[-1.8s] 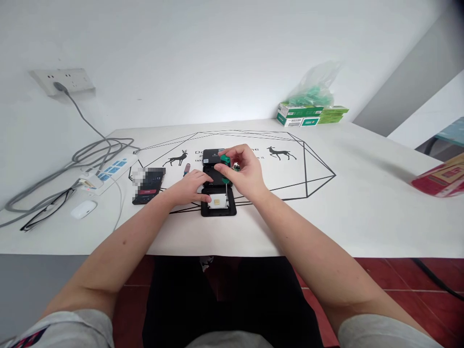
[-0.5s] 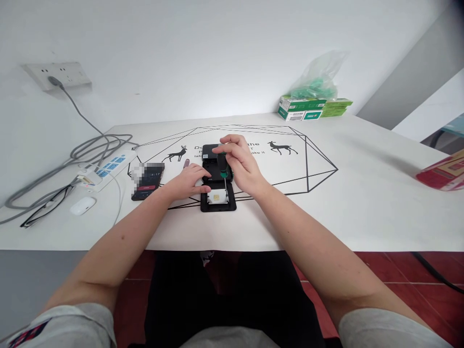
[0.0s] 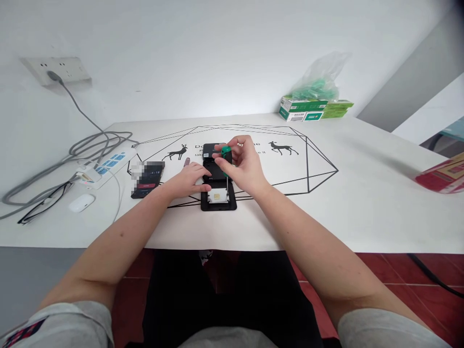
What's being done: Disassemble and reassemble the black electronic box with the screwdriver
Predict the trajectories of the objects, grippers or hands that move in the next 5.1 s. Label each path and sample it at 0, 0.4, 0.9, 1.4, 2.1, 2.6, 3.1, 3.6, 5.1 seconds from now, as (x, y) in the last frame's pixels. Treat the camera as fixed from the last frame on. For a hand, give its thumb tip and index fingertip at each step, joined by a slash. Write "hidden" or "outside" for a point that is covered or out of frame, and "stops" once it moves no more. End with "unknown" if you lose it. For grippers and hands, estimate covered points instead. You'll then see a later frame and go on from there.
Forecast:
green and black screwdriver: (227, 166) (224, 168) (227, 162) (223, 159) (237, 153) (249, 164) (258, 172) hidden (265, 178)
silver metal plate with yellow pad: (218, 195) (218, 195) (218, 195) (218, 195) (218, 195) (218, 195) (216, 194) (241, 191) (243, 193)
left hand: (214, 187)/(211, 180) (213, 188)/(212, 180) (213, 186)/(211, 179) (206, 178)/(205, 181) (189, 166)/(197, 165) (203, 182)/(206, 179) (204, 185)/(206, 182) (205, 184)/(207, 182) (203, 179)/(206, 177)
right hand: (215, 161)/(226, 147) (229, 153)/(215, 149) (224, 150)/(226, 137) (224, 150)/(230, 138) (235, 141)/(240, 130) (253, 163)/(257, 156) (219, 203)/(213, 198) (249, 197)/(242, 188) (259, 179)/(255, 176)

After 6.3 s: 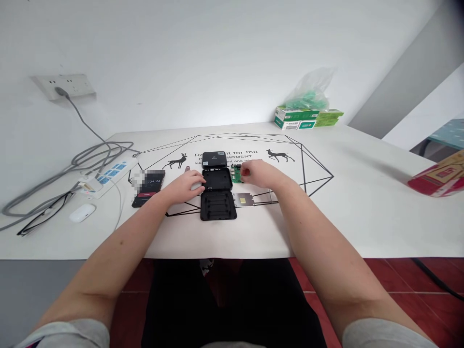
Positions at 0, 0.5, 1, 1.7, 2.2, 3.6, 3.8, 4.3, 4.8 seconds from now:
green circuit board: (240, 174) (240, 174) (232, 157) (212, 178) stops
right hand: (245, 179)/(242, 180) (247, 181)/(244, 184) (240, 160)/(239, 162) (218, 183)/(215, 185) (216, 184)/(214, 185) (222, 185)/(230, 187) (223, 185)/(230, 186) (223, 186)/(227, 184) (223, 186)/(228, 189)

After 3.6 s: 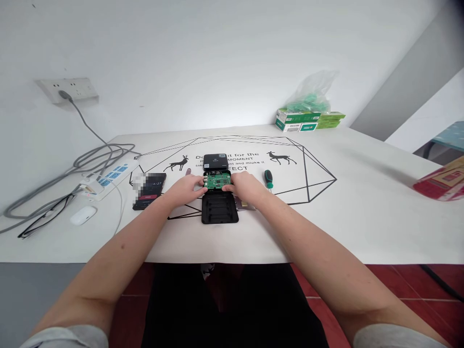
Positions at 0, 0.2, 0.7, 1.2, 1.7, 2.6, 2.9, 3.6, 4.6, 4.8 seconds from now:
silver metal plate with yellow pad: (244, 205) (244, 205) (244, 205) (244, 205) (244, 203) (226, 199) (219, 205) stops
left hand: (205, 189)/(204, 189) (206, 189)/(203, 190) (207, 189)/(208, 188) (207, 189)/(209, 190) (212, 195)/(214, 182) (210, 211)/(217, 185) (209, 212)/(217, 186) (207, 215)/(216, 191) (195, 184)/(198, 176) (195, 183)/(197, 174)
right hand: (224, 188)/(232, 190) (224, 188)/(232, 189) (224, 189)/(229, 187) (225, 189)/(230, 192) (242, 212)/(244, 197) (227, 208)/(229, 197) (218, 216)/(223, 206) (218, 220)/(223, 210) (260, 176)/(267, 171) (254, 169)/(261, 171)

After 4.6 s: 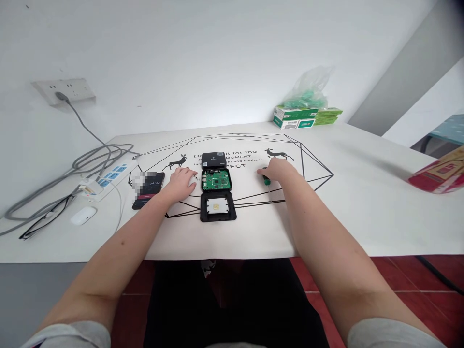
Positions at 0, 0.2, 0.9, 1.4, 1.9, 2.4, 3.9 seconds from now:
green and black screwdriver: (267, 182) (259, 178) (214, 171) (215, 169) (216, 168) (216, 169) (207, 174)
left hand: (194, 182)/(197, 174) (193, 181)/(195, 173) (193, 183)/(194, 178) (194, 182)/(193, 177) (194, 175)/(194, 177) (196, 177)/(193, 180) (210, 199)/(209, 203)
right hand: (258, 173)/(265, 168) (251, 166)/(259, 168) (218, 170)/(226, 166) (219, 167)/(226, 164) (218, 162)/(228, 162) (219, 160)/(229, 161) (210, 174)/(200, 149)

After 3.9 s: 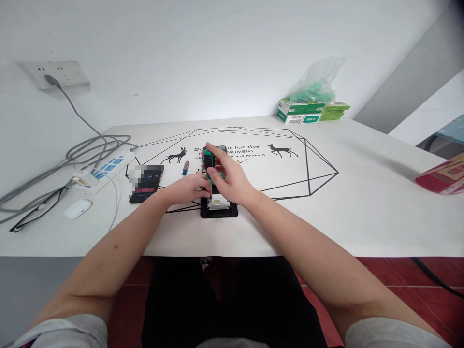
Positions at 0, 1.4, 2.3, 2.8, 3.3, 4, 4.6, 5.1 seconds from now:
left hand: (210, 194)/(208, 198) (190, 172)/(191, 167) (194, 176)/(196, 165) stops
right hand: (211, 168)/(202, 141) (212, 167)/(207, 150) (216, 164)/(212, 151) (221, 161)/(208, 150) (213, 165)/(224, 157) (222, 161)/(209, 150) (213, 165)/(224, 157) (215, 166)/(212, 156)

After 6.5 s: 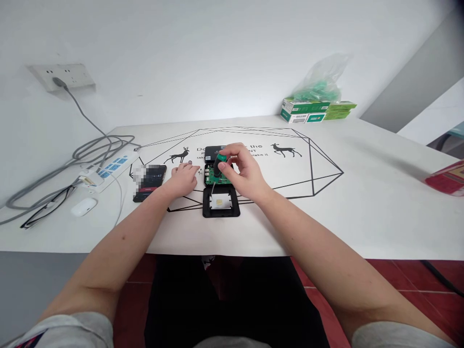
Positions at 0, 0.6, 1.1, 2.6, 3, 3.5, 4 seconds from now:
green and black screwdriver: (218, 170) (217, 169) (217, 161) (223, 158) (214, 171) (207, 178) (209, 182)
left hand: (193, 177)/(200, 168) (192, 177)/(199, 171) (193, 178)/(200, 173) (210, 185)/(205, 186) (214, 205)/(212, 207) (210, 207)/(213, 208) (209, 207)/(214, 208)
right hand: (219, 164)/(218, 156) (213, 169)/(220, 156) (221, 162)/(224, 154) (227, 154)/(228, 136) (217, 170)/(208, 144) (210, 179)/(198, 159) (214, 176)/(200, 163)

